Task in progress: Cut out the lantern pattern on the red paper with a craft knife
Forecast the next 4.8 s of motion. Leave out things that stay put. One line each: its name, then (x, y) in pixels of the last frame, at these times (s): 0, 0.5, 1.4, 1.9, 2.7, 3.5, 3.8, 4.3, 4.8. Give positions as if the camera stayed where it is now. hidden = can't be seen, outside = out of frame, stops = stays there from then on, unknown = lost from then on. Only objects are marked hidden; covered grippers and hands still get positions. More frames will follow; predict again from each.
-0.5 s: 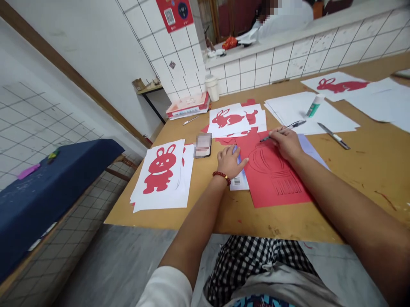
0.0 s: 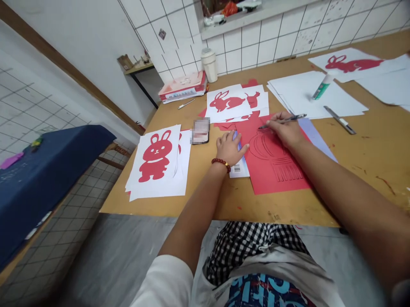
black and clear pen-like tool: (287, 116) (284, 120) (280, 122) (277, 123) (275, 123) (275, 125) stops

